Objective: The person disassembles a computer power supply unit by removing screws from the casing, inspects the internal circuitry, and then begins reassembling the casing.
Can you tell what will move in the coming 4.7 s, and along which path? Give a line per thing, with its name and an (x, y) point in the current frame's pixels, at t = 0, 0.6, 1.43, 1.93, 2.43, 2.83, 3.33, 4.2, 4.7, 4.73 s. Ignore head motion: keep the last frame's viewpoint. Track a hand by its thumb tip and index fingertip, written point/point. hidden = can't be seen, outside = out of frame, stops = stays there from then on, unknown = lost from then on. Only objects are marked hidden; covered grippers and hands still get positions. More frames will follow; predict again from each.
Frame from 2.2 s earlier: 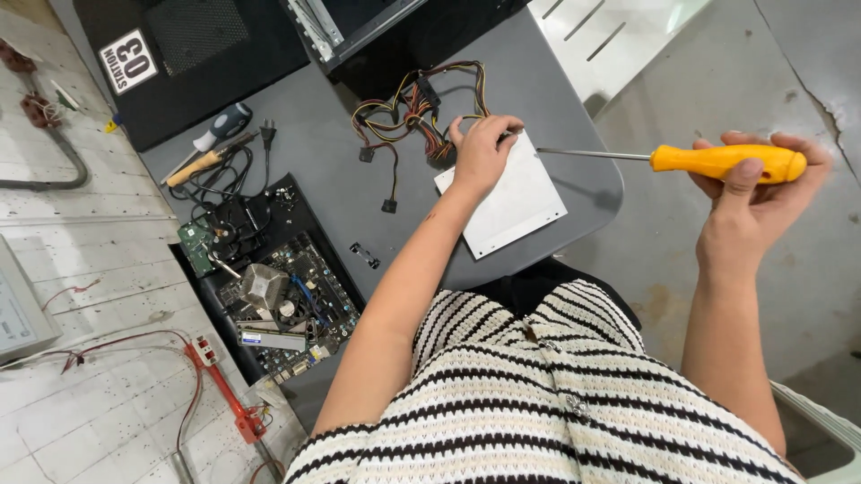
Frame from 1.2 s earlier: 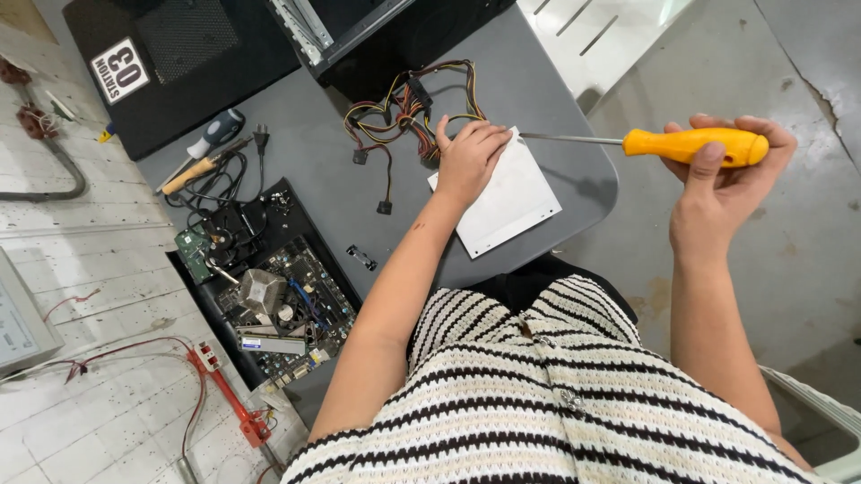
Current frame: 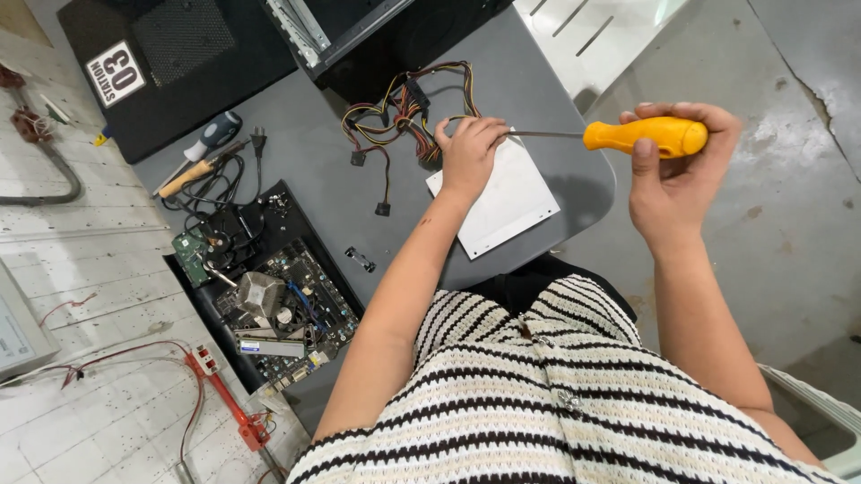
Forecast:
yellow-handled screwdriver: (619, 137) (604, 139) (553, 91) (542, 91) (527, 87) (513, 91) (531, 91) (534, 79) (533, 97) (531, 97)
left hand: (498, 138)/(509, 134) (495, 141)/(509, 134) (498, 139)/(511, 116) (534, 107)/(530, 89) (541, 104)/(524, 39) (523, 109)/(532, 47) (567, 132)/(553, 61) (556, 115)/(546, 76) (541, 123)/(548, 71) (548, 124)/(551, 79)
right hand: (646, 139)/(678, 116) (621, 145)/(655, 119) (527, 91)/(581, 64) (572, 94)/(552, 69) (580, 98)/(531, 89) (482, 105)/(563, 94) (549, 81)/(590, 81) (527, 88)/(578, 78) (547, 99)/(568, 82) (534, 104)/(572, 82)

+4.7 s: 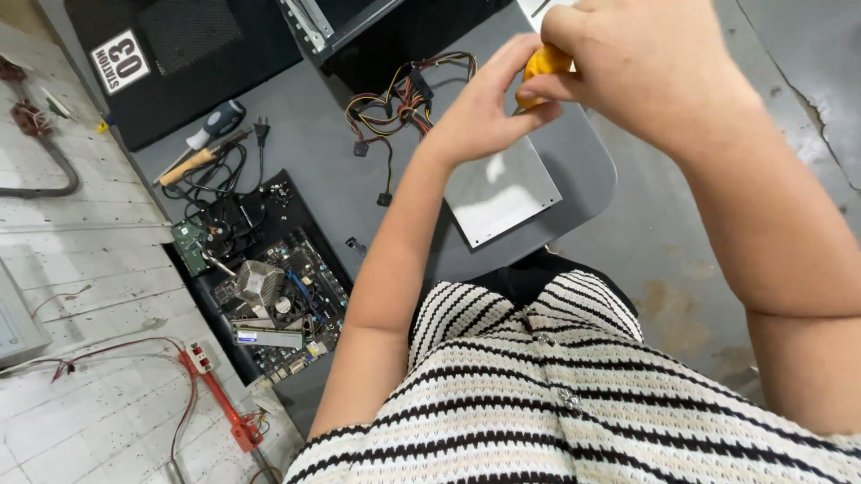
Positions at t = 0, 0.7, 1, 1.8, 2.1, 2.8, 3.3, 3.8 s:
yellow-handled screwdriver: (538, 70) (531, 63) (521, 58) (520, 84) (517, 78) (539, 52) (545, 66) (539, 74)
left hand: (554, 98)/(558, 51) (555, 95)/(537, 31) (513, 68)/(525, 25) (529, 97)/(512, 101) (538, 108)/(517, 94) (541, 95)/(529, 63) (562, 108)/(552, 61) (559, 115)/(551, 82)
right hand: (540, 77)/(579, 54) (523, 53)/(574, 57) (545, 52)/(537, 39) (580, 84)/(536, 77) (521, 62)/(563, 87) (514, 72)/(587, 53) (534, 64)/(603, 61) (531, 79)/(592, 63)

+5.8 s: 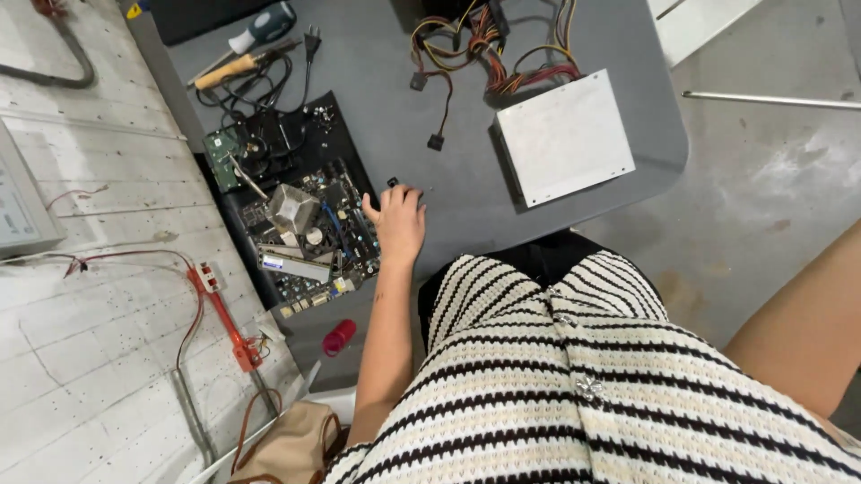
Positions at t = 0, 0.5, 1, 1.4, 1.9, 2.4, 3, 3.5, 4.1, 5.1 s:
yellow-handled screwdriver: hidden hidden (757, 168) (745, 170) (742, 185) (747, 173) (650, 196) (589, 213) (621, 213) (680, 187)
small metal screw: hidden hidden hidden (535, 178) (536, 182) (547, 204) hidden hidden hidden hidden
left hand: (423, 206)/(419, 196) (429, 199)/(422, 189) (473, 195)/(470, 186) (524, 184)/(526, 179) (531, 187)/(531, 181) (548, 207)/(547, 204) (507, 224)/(534, 217) (512, 202)/(530, 185) (528, 212)/(526, 208) (504, 203)/(525, 215)

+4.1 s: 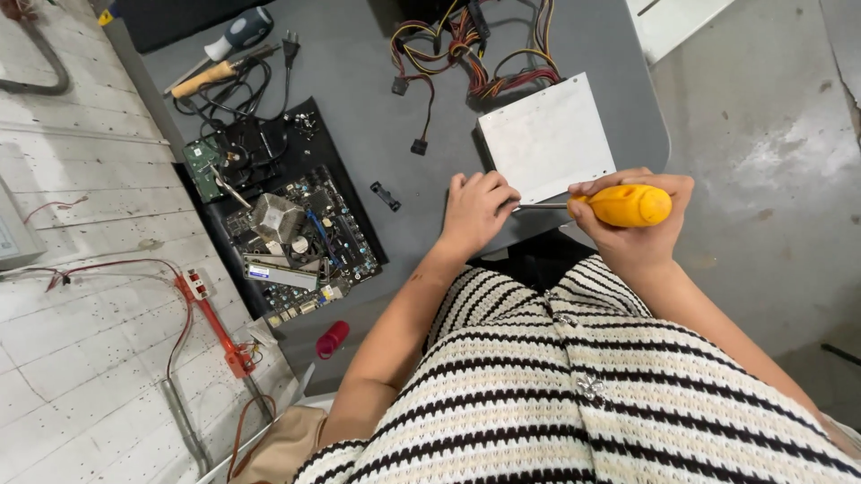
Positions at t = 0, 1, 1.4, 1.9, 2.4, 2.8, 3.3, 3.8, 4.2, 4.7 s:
yellow-handled screwdriver: (608, 206) (666, 178) (666, 184) (671, 193) (662, 189) (658, 193) (635, 214) (635, 218) (634, 217) (604, 233)
left hand: (517, 206)/(515, 202) (493, 198)/(513, 209) (515, 201)/(510, 205) (513, 206)/(513, 205) (516, 205)/(512, 204) (513, 202)/(510, 206) (512, 208)/(513, 207) stops
right hand: (561, 204)/(625, 183) (657, 161)/(689, 154) (657, 167)/(703, 160) (665, 175)/(707, 171) (652, 174)/(692, 167) (647, 179)/(691, 173) (618, 206)/(681, 196) (615, 210)/(678, 201) (615, 204)/(679, 199) (560, 242)/(611, 216)

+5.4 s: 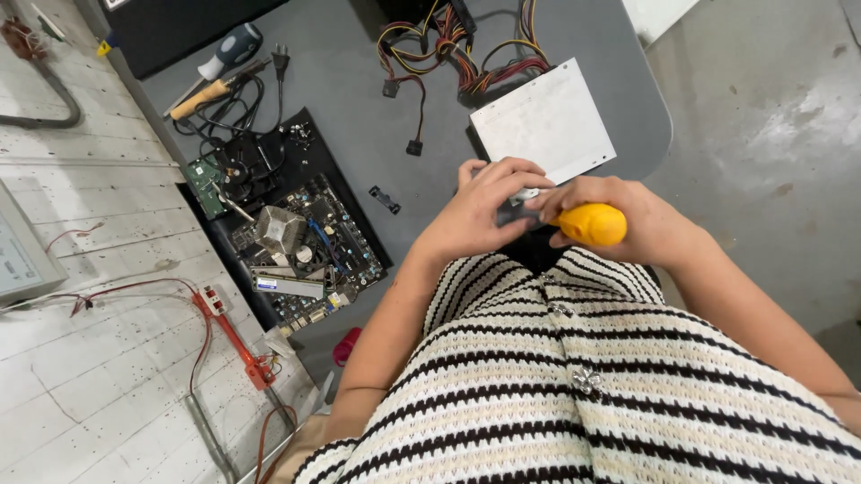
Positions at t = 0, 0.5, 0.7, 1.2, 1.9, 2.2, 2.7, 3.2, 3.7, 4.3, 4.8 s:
yellow-handled screwdriver: (581, 222) (549, 192) (546, 205) (608, 187) (638, 181) (632, 185) (624, 188) (621, 187) (600, 206) (562, 207) (553, 212)
left hand: (535, 226)/(549, 186) (513, 196)/(540, 189) (516, 206)/(541, 207) (515, 201)/(515, 201) stops
right hand: (546, 247)/(563, 210) (563, 239)/(558, 169) (618, 222)/(545, 212) (629, 204)/(647, 160) (666, 192)/(700, 157) (658, 196)/(689, 162) (650, 202)/(678, 168) (646, 198)/(677, 165) (627, 227)/(638, 196) (600, 233)/(575, 218) (610, 236)/(568, 227)

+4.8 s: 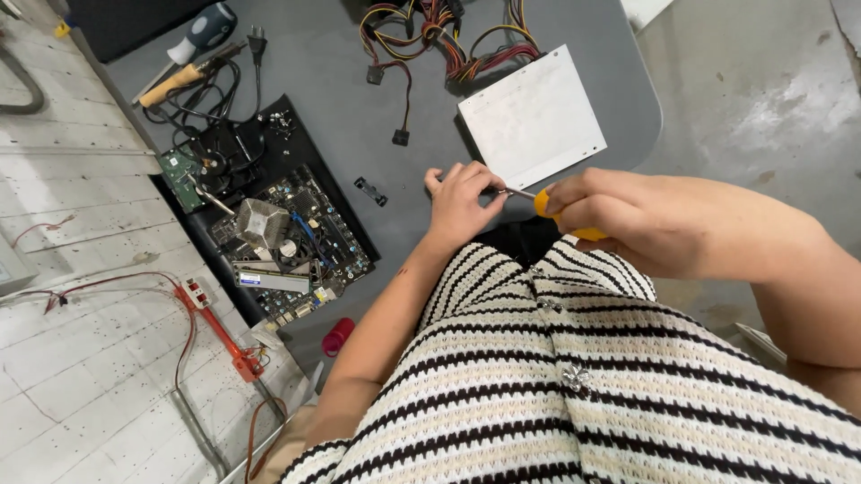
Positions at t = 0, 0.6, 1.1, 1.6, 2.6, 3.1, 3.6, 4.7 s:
yellow-handled screwdriver: (548, 203) (567, 205) (546, 201) (550, 185) (545, 174) (544, 162) (550, 162) (607, 174)
left hand: (505, 193)/(501, 192) (502, 192)/(503, 195) (490, 193)/(506, 183) (547, 198)/(549, 156) (544, 204)/(565, 157) (528, 187)/(523, 120) (483, 178)/(491, 162) (473, 186)/(492, 179)
right hand: (605, 227)/(563, 218) (601, 236)/(589, 217) (594, 228)/(545, 200) (536, 231)/(603, 179) (615, 189)/(576, 180) (551, 223)/(526, 143) (538, 177)/(614, 163) (633, 194)/(659, 147)

